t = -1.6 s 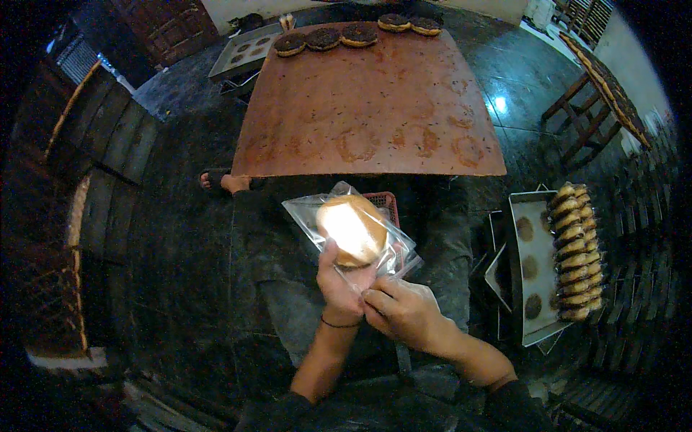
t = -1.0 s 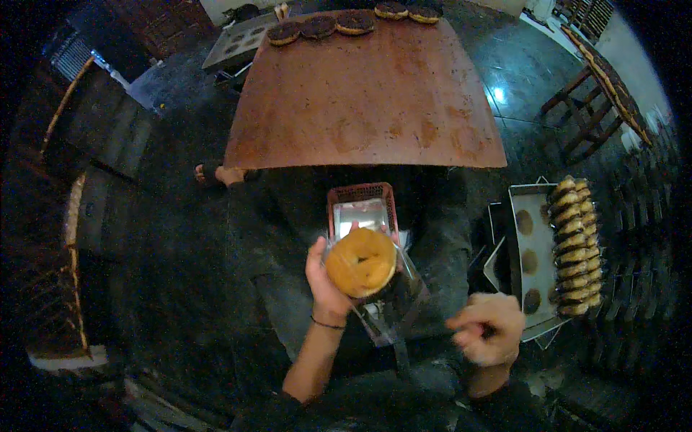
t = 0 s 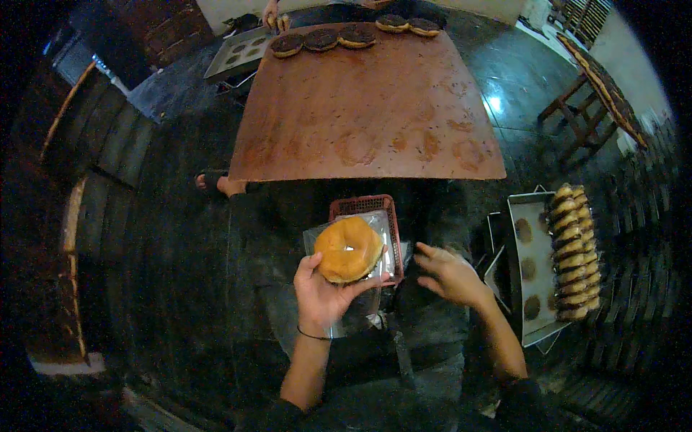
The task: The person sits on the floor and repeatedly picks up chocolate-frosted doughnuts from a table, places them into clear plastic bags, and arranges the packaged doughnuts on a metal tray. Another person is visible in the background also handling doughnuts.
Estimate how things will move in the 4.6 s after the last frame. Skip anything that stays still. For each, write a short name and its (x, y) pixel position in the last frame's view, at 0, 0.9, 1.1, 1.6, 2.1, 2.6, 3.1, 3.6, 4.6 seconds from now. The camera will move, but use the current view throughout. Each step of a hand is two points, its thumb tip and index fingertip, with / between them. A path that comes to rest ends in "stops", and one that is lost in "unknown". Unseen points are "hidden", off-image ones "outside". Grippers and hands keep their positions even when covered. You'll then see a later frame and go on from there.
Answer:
chocolate doughnut in clear bag: (348, 249) (462, 306) (453, 313) (445, 304) (442, 266) (433, 282) (536, 228) (536, 201) (540, 203)
left hand: (316, 255)/(347, 233) (432, 295)/(429, 291) (430, 267)/(428, 267) (444, 264)/(442, 261) (420, 279)/(412, 280) (411, 271)/(413, 268) (404, 242)/(408, 240) (373, 257)/(375, 253) (370, 260)/(371, 256)
right hand: (426, 275)/(424, 261) (502, 313)/(506, 315) (497, 281)/(501, 280) (488, 270)/(480, 268) (471, 296)/(471, 299) (469, 293)/(464, 280) (554, 230)/(555, 225) (536, 194)/(544, 210) (551, 196)/(550, 213)

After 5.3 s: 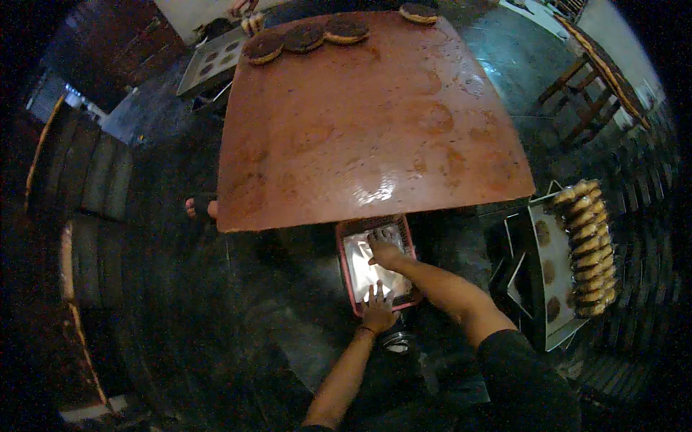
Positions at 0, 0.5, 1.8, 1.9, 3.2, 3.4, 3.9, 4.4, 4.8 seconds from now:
chocolate-frosted doughnut: (346, 30) (346, 30) (346, 30) (346, 30) (444, 321) (444, 315) (392, 296) (389, 282) (371, 285)
clear plastic bag: (375, 262) (379, 275) (293, 296) (298, 292) (354, 319) (405, 305) (400, 299) (385, 285) (371, 289)
left hand: (398, 314)/(392, 293) (370, 280)/(383, 274) (233, 337)/(232, 300) (244, 332)/(246, 295) (283, 317)/(321, 281) (296, 319)/(334, 271) (336, 303)/(367, 271) (339, 295)/(369, 260) (352, 303)/(331, 269)
right hand: (368, 261)/(370, 241) (386, 280)/(371, 274) (384, 128)/(385, 105) (370, 77)/(382, 53) (462, 344)/(468, 238) (447, 337)/(470, 246) (436, 297)/(440, 262) (414, 341)/(403, 334) (398, 356)/(390, 342)

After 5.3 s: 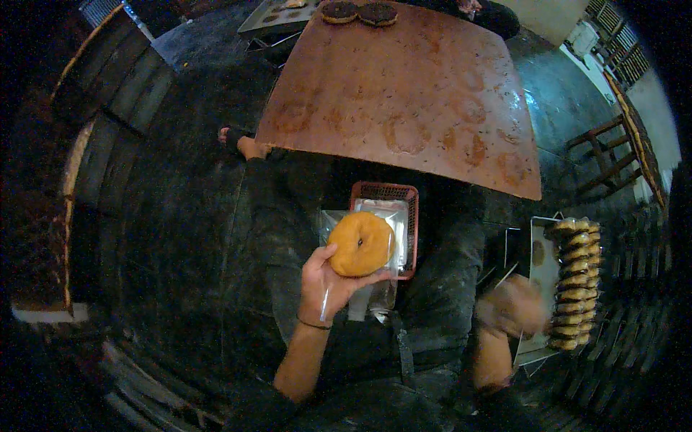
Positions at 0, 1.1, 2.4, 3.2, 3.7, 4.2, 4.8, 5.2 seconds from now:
chocolate-frosted doughnut: (360, 244) (463, 301) (432, 294) (548, 244) stops
clear plastic bag: (358, 255) (449, 301) (425, 295) (547, 244) stops
clear plastic bag: hidden hidden hidden hidden hidden (369, 242) (371, 236) (402, 298)
left hand: (333, 244)/(360, 228) (435, 287)/(434, 279) (411, 284)/(408, 288) (379, 282)/(377, 276) (381, 297)/(380, 282) (378, 285)/(370, 256) (358, 242)/(372, 243) (352, 265)/(377, 219)
right hand: (464, 309)/(459, 311) (501, 303)/(503, 304) (468, 305)/(465, 311) (546, 235)/(559, 250) (543, 229)/(567, 240) (362, 243)/(365, 223) (375, 250)/(366, 242) (380, 331)/(366, 301)

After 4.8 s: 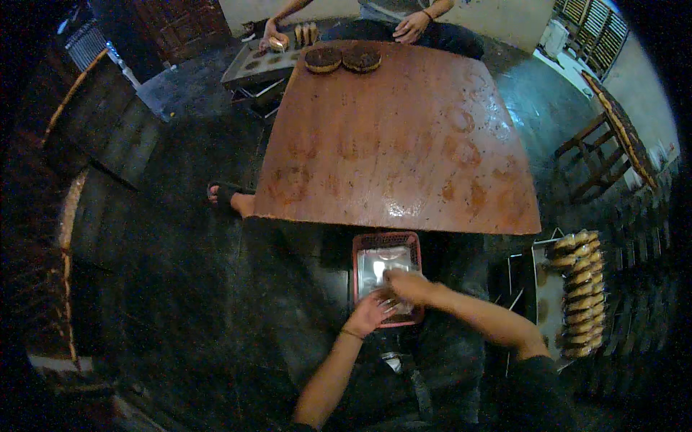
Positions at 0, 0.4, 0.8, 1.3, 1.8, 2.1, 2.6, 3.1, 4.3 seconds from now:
chocolate-frosted doughnut: (361, 58) (361, 58) (361, 58) (361, 58) (368, 50) (403, 146) (431, 323) (395, 311) (409, 297)
clear plastic bag: (387, 283) (427, 350) (393, 351) (332, 316) (332, 307) (327, 306) (357, 318) (417, 323) (406, 314)
left hand: (375, 290)/(389, 289) (380, 332)/(400, 280) (338, 347)/(352, 307) (275, 318)/(292, 296) (304, 313)/(307, 293) (283, 296)/(314, 282) (292, 325)/(323, 286) (349, 306)/(383, 283) (378, 304)/(399, 279)
right hand: (392, 297)/(382, 289) (407, 381)/(393, 359) (375, 377)/(356, 342) (388, 84)/(400, 64) (368, 59)/(403, 39) (427, 153)/(441, 116) (444, 351)/(459, 264) (437, 323)/(447, 295) (449, 326)/(448, 307)

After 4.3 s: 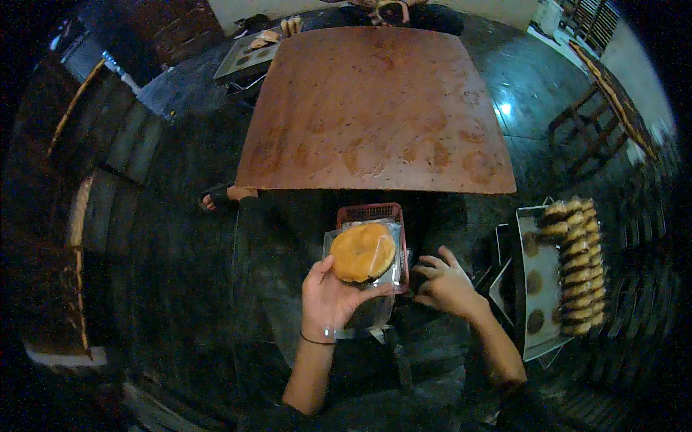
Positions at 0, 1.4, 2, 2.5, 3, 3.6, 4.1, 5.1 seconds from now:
chocolate-frosted doughnut: (362, 253) (461, 261) (438, 305) (557, 271) (551, 240) stops
clear plastic bag: (361, 270) (461, 263) (439, 305) (556, 271) (551, 240) stops
left hand: (331, 258)/(355, 237) (427, 291)/(421, 280) (408, 298)/(409, 296) (387, 279)/(393, 274) (355, 295)/(359, 290) (358, 290)/(361, 284) (358, 290)/(360, 286) (359, 304)/(360, 297)
right hand: (420, 290)/(416, 270) (488, 304)/(480, 299) (470, 318)/(460, 310) (554, 273)/(562, 271) (560, 239)/(559, 250) (560, 232)/(561, 244) (520, 230)/(521, 224) (566, 237)/(571, 246)

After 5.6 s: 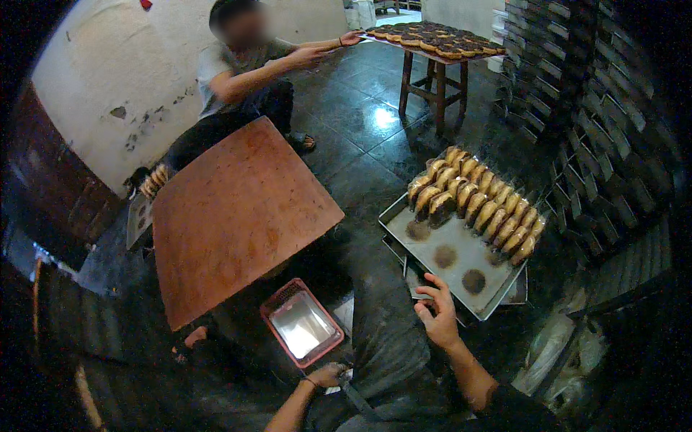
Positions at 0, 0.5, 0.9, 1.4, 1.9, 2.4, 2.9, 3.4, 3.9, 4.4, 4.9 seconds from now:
round white seat: (337, 380) (358, 386) (368, 397) (366, 385) (361, 382) (339, 367) (331, 361) stops
left hand: (344, 382)/(348, 371) (352, 387)/(358, 372) (361, 395)/(375, 378) (360, 376)/(373, 357) (368, 370)/(368, 356) (329, 367)/(324, 357) outside/(326, 420) outside/(298, 418) outside/(275, 427) outside outside
right hand: (417, 306)/(419, 290) (400, 310)/(405, 289) (382, 290)/(385, 279) (376, 290)/(379, 282) (384, 280)/(385, 272) (368, 296)/(367, 289) (392, 418)/(388, 413) (317, 407)/(316, 397) (326, 415)/(317, 406) outside/(299, 427) outside/(296, 430)

